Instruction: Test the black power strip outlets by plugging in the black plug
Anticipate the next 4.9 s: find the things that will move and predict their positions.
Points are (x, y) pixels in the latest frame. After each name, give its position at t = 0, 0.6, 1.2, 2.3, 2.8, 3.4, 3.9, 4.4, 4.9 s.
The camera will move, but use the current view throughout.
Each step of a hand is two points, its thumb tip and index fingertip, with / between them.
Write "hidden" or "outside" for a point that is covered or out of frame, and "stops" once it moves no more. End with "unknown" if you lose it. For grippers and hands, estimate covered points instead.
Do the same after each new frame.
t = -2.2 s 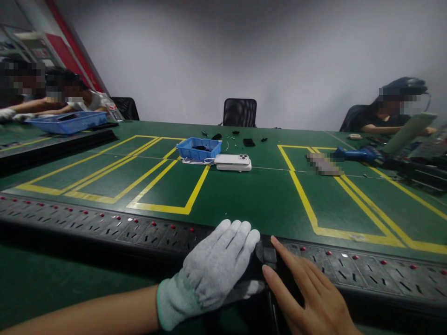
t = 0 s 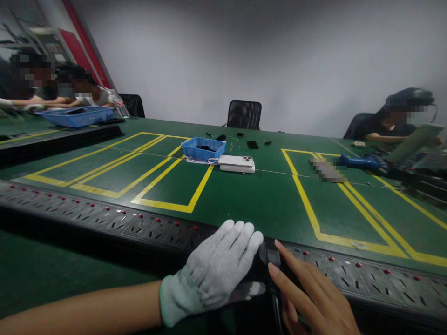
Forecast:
long black power strip: (240, 262) (238, 260) (239, 267) (235, 267) (232, 266) stops
left hand: (262, 292)/(260, 236) (261, 292)/(259, 239) (259, 293)/(258, 241) (258, 293)/(256, 239) (259, 293)/(253, 239) (257, 297)/(253, 239) (257, 297)/(251, 239) (254, 293)/(251, 239) (253, 295)/(249, 240)
right hand: (297, 288)/(270, 267) (289, 291)/(267, 268) (292, 303)/(273, 287) (286, 299)/(270, 281) (276, 268)/(254, 244) (278, 266)/(256, 248) (279, 264)/(257, 247) (273, 267)/(255, 245) (275, 266)/(257, 244)

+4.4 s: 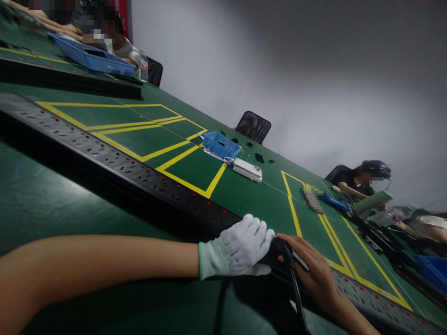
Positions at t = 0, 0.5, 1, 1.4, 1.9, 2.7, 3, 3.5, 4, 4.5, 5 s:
black plug with cord: (281, 247) (282, 247) (281, 248) (305, 227) (287, 234) (292, 240) (293, 242) (294, 240) (288, 240) (269, 234) (264, 239)
long black power strip: (251, 248) (252, 248) (252, 248) (253, 248) (257, 247) (260, 245) (263, 246) (261, 245) (252, 243) (250, 240) (249, 239)
left hand: (273, 270)/(273, 233) (274, 270)/(272, 234) (275, 270)/(272, 234) (274, 268)/(271, 233) (271, 268)/(274, 233) (251, 262)/(263, 230) (250, 268)/(261, 230) (257, 272)/(263, 228) (258, 271)/(259, 223) (257, 269)/(254, 222) (255, 263)/(257, 221)
right hand: (287, 256)/(279, 238) (286, 256)/(278, 237) (286, 259)/(279, 240) (303, 233)/(307, 218) (286, 241)/(285, 223) (291, 246)/(290, 232) (292, 247)/(290, 234) (292, 246)/(291, 233) (287, 246)/(284, 231) (272, 241)/(265, 228) (270, 249)/(261, 229)

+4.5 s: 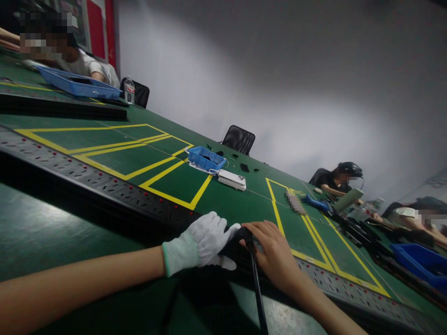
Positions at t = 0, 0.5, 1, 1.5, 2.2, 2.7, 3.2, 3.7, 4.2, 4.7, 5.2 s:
black plug with cord: (244, 234) (240, 239) (244, 245) (244, 245) (273, 265) (271, 267) (272, 272) (271, 284) (271, 287) (272, 293) (270, 293)
long black power strip: (229, 243) (228, 242) (231, 246) (239, 263) (246, 266) (244, 266) (240, 271) (231, 280) stops
left hand: (236, 269)/(233, 226) (234, 264)/(236, 225) (237, 270)/(237, 225) (257, 298)/(254, 241) (265, 299)/(260, 257) (265, 299)/(268, 253) (270, 309)/(253, 257) (267, 324)/(258, 263) (262, 309)/(270, 261) (262, 317)/(275, 264) (262, 311)/(271, 262)
right hand: (248, 240)/(241, 229) (246, 248)/(237, 231) (247, 273)/(251, 226) (267, 294)/(266, 255) (266, 291)/(267, 251) (268, 286)/(276, 255) (270, 289)/(279, 265) (273, 315)/(288, 281) (270, 299)/(275, 282) (269, 309)/(278, 288) (269, 304)/(277, 287)

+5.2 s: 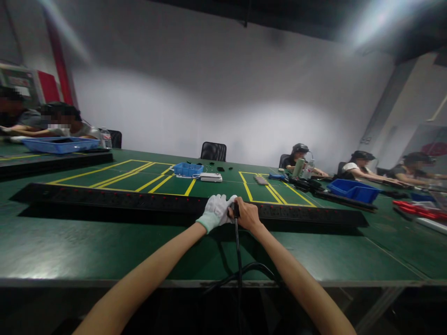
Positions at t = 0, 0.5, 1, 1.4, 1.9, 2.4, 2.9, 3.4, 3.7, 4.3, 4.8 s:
black plug with cord: (235, 209) (235, 208) (236, 208) (236, 208) (237, 206) (254, 198) (229, 201) (225, 202) (224, 202) (224, 202) (220, 203)
left hand: (234, 219)/(234, 197) (235, 220)/(233, 197) (235, 222)/(234, 197) (235, 222)/(234, 197) (236, 221)/(233, 197) (232, 221)/(227, 199) (226, 219)/(218, 201) (227, 218)/(218, 202) (226, 219)/(218, 201) (226, 219)/(218, 200) (225, 216)/(218, 201)
right hand: (232, 208)/(235, 202) (233, 207)/(235, 202) (233, 206)/(235, 202) (234, 206)/(236, 202) (233, 205)/(237, 199) (249, 193)/(253, 191) (227, 201)/(228, 194) (221, 203)/(221, 193) (222, 205)/(221, 195) stops

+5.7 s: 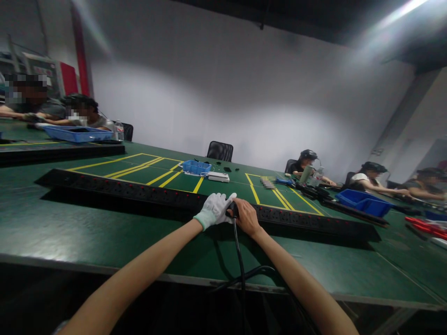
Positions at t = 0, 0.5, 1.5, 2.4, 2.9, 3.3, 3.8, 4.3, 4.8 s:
black plug with cord: (233, 208) (234, 209) (233, 209) (234, 209) (234, 209) (234, 209) (233, 209) (235, 209) (246, 200)
right hand: (231, 210)/(231, 200) (231, 211)/(232, 202) (231, 212)/(232, 202) (233, 211)/(233, 202) (235, 211)/(232, 202) (234, 211)/(232, 202) (234, 211)/(232, 202) (234, 210)/(233, 201) (241, 201)/(247, 193)

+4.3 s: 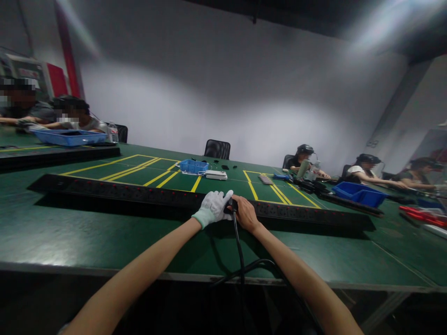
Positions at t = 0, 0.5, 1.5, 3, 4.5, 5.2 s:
black plug with cord: (233, 206) (244, 197) (254, 196) (231, 205) stops
right hand: (232, 207)/(231, 198) (239, 198)/(244, 190) (249, 195)/(253, 193) (229, 213)/(232, 194) (231, 209)/(231, 200) (231, 209)/(232, 201)

